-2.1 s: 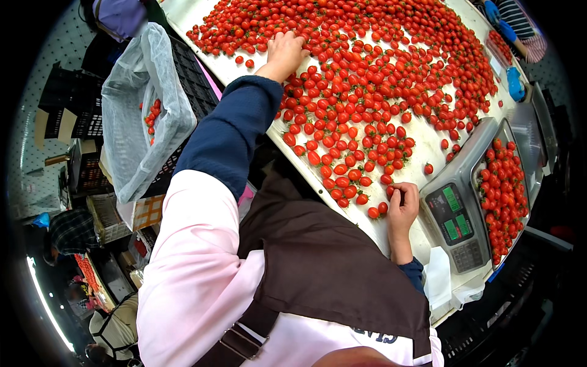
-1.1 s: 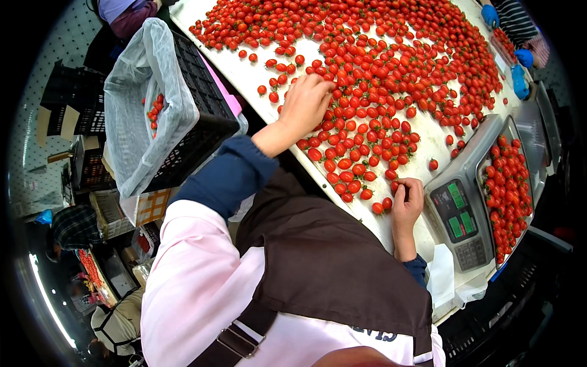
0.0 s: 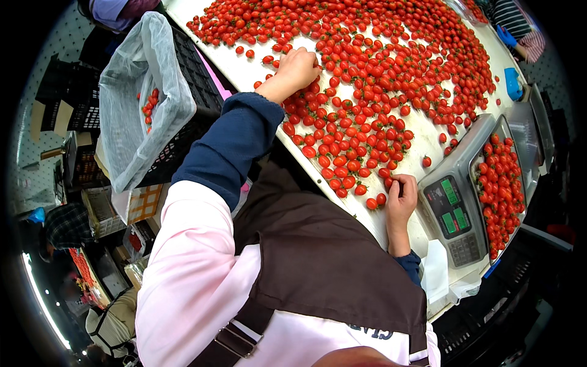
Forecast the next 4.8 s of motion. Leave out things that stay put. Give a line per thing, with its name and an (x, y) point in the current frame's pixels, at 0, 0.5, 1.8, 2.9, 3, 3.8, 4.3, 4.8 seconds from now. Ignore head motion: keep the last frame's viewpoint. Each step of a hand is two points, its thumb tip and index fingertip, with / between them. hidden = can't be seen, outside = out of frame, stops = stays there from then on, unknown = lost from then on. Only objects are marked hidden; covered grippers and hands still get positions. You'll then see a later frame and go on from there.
left hand: (317, 68)/(311, 65) (149, 76)/(133, 60) (330, 60)/(316, 43) (288, 44)/(290, 37) (288, 42)/(290, 35) outside (333, 5)/outside outside

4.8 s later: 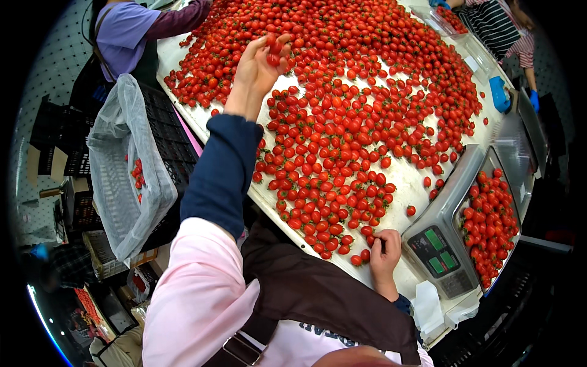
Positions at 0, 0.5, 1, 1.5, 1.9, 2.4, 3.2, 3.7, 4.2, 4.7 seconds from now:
a few red cherry tomatoes: (273, 51) (111, 168) hidden hidden hidden hidden hidden hidden hidden hidden
left hand: (261, 35)/(272, 35) (120, 152)/(111, 146) (316, 123)/(307, 94) (352, 120)/(345, 95) (299, 131)/(291, 106) (313, 182)/(307, 149) (322, 183)/(320, 150) (389, 181)/(392, 151) (329, 180)/(344, 169) (355, 167)/(347, 159)

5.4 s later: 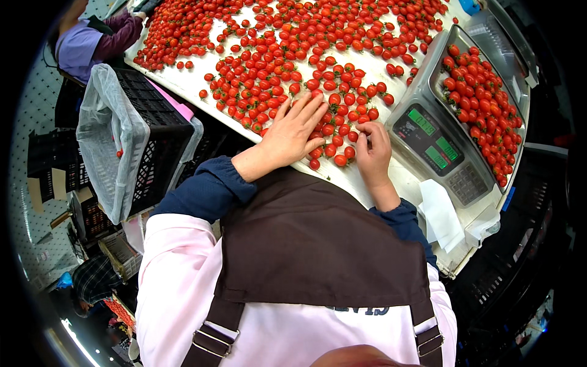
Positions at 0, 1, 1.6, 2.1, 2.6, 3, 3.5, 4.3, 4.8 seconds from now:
left hand: (323, 141)/(324, 103) (292, 107)/(280, 75) (245, 98)/(239, 85) (269, 122)/(266, 101) (262, 114)/(262, 102) (297, 124)/(299, 109) (294, 125)/(296, 112) (308, 86)/(308, 75) (312, 79)/(313, 73)
right hand: (360, 135)/(359, 129) (328, 145)/(329, 118) (331, 132)/(338, 107) (337, 138)/(338, 127) (327, 134)/(331, 125) (356, 116)/(360, 109) (336, 134)/(337, 123) (354, 139)/(354, 126) (362, 139)/(360, 130)

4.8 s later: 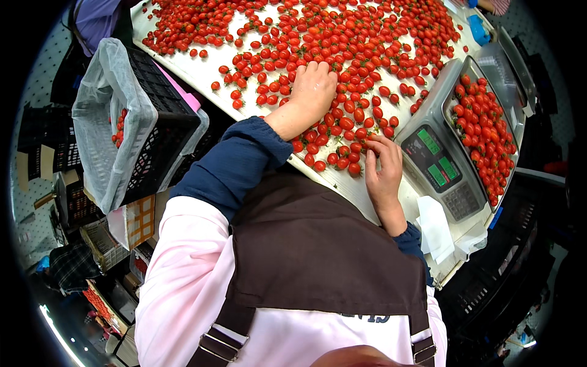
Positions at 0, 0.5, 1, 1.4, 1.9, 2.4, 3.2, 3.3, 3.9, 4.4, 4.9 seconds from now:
handful of red cherry tomatoes: hidden hidden hidden hidden hidden hidden hidden hidden (332, 139) (332, 138) (339, 117)
left hand: (327, 87)/(328, 82) (323, 93)/(328, 75) (309, 111)/(316, 99) (261, 61)/(262, 57) (246, 41)/(241, 39) (120, 89)/(106, 82) (321, 127)/(314, 90) (313, 103)/(309, 74) (298, 147)/(298, 114) (314, 148)/(321, 112) (334, 96)/(341, 100)
right hand: (370, 152)/(371, 143) (361, 156)/(367, 135) (373, 150)/(372, 135) (368, 144)/(370, 135) (372, 152)/(373, 144) (371, 153)/(370, 148) (328, 140)/(334, 111) (332, 122)/(337, 97) (354, 167)/(370, 135) (331, 154)/(349, 118) (332, 126)/(349, 102)

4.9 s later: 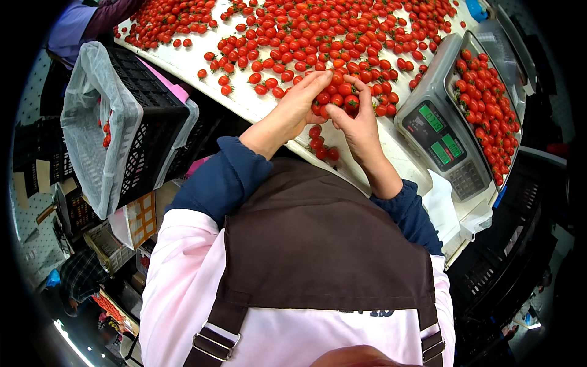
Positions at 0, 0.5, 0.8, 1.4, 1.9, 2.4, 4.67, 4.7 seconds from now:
handful of red cherry tomatoes: (335, 95) (336, 96) (338, 97) (341, 106) (342, 91) (464, 41) hidden hidden
left hand: (328, 74)/(336, 77) (316, 73)/(336, 78) (320, 77)/(337, 78) (327, 83)/(340, 88) (321, 62)/(343, 64) (485, 29)/(485, 38) (259, 43)/(273, 29) (250, 34)/(262, 18)
right hand: (327, 105)/(344, 79) (367, 82)/(355, 76) (368, 79)/(357, 69) (377, 72)/(373, 66) (354, 97)/(366, 80) (360, 131)/(363, 125) (374, 129)/(373, 127) (373, 129)/(373, 127)

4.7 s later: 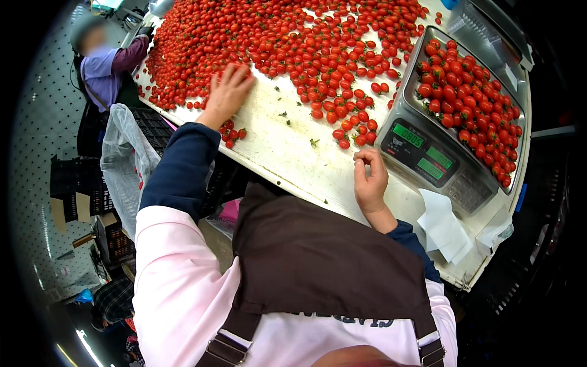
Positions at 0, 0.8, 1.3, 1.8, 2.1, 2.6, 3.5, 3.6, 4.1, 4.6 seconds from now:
left hand: (246, 91)/(253, 76) (362, 119)/(363, 107) (246, 70)/(247, 60) (363, 62)/(360, 58) (300, 37)/(300, 36) (303, 47)/(297, 42) (125, 157)/(113, 148) (171, 150)/(165, 137) (256, 114)/(234, 95) (233, 73)/(218, 62)

